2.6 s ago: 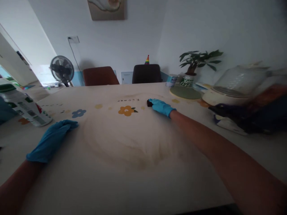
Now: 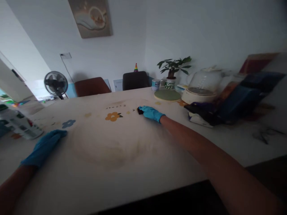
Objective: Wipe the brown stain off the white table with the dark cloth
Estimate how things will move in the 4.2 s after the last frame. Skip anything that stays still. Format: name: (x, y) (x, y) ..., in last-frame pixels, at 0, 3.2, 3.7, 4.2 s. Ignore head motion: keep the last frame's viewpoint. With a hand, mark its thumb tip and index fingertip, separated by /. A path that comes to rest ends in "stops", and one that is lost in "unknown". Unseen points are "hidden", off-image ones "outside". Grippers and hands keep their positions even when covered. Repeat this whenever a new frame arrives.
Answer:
small black cloth: (140, 110) (159, 139) (155, 140) (150, 141)
left hand: (61, 132)/(65, 133) (158, 139)/(165, 132) unknown
right hand: (143, 114)/(136, 108) (154, 116)/(148, 109) unknown

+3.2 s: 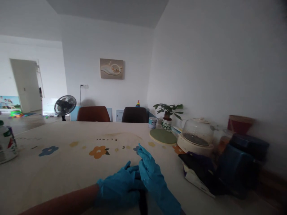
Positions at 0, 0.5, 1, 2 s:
small black cloth: (143, 200) (137, 200) (129, 201) (136, 148)

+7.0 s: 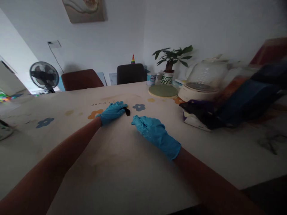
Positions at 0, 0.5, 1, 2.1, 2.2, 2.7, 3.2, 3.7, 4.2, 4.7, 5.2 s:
small black cloth: (127, 111) (129, 110) (122, 130) (133, 111) (134, 112) (123, 139) (138, 121) (140, 104) (140, 120) (124, 141) (124, 108)
left hand: (123, 108)/(125, 105) (123, 110)/(126, 106) (114, 135)/(123, 126) (129, 111)/(131, 109) (129, 113)/(132, 110) (116, 145)/(124, 134) (134, 119)/(138, 117) (137, 104)/(138, 103) (135, 124)/(141, 118) (116, 143)/(123, 133) (121, 108)/(122, 106)

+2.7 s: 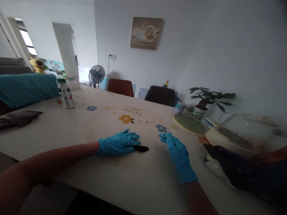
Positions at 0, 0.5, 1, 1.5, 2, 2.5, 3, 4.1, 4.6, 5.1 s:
small black cloth: (140, 148) (156, 140) (162, 126) (158, 140) (140, 150) (147, 122) hidden (133, 122) (136, 114) (129, 126)
left hand: (134, 150)/(142, 144) (154, 136)/(157, 136) (160, 124)/(160, 123) (153, 140)/(159, 138) (134, 148)/(140, 143) (144, 121)/(145, 120) unknown
right hand: (167, 132)/(161, 136) (166, 133)/(161, 136) (166, 134)/(160, 136) (169, 133)/(163, 137) (166, 132)/(161, 137) (165, 132)/(159, 136) (166, 133)/(159, 137) (163, 134)/(157, 137) (163, 138)/(158, 139) (165, 134)/(158, 138)

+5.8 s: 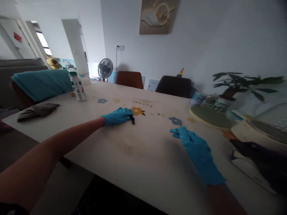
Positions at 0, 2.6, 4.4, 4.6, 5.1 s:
small black cloth: (133, 119) (164, 113) (180, 125) (174, 137) (156, 145)
left hand: (130, 117)/(133, 115) (161, 113)/(162, 112) (178, 125)/(183, 124) (168, 136)/(176, 135) (150, 141)/(157, 139)

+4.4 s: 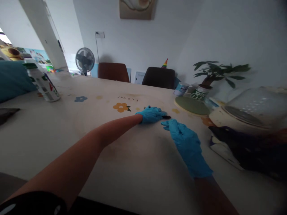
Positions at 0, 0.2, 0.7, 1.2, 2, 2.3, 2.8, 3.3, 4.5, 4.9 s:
small black cloth: (166, 117) (160, 130) (143, 141) (151, 109) (140, 120) (127, 132) (129, 109) (131, 100) (114, 105) (116, 98)
left hand: (164, 118)/(168, 115) (155, 130)/(162, 128) (137, 138)/(144, 135) (147, 108)/(151, 106) (134, 120)/(140, 117) (120, 133)/(129, 129) (126, 109)/(129, 106) (127, 99)/(129, 98) (111, 105)/(114, 102) (113, 97)/(114, 95)
right hand: (169, 126)/(163, 126) (171, 123)/(164, 125) (164, 122)/(158, 126) (163, 125)/(157, 128) (165, 124)/(159, 128) (164, 124)/(158, 129) (162, 125)/(156, 130) unknown

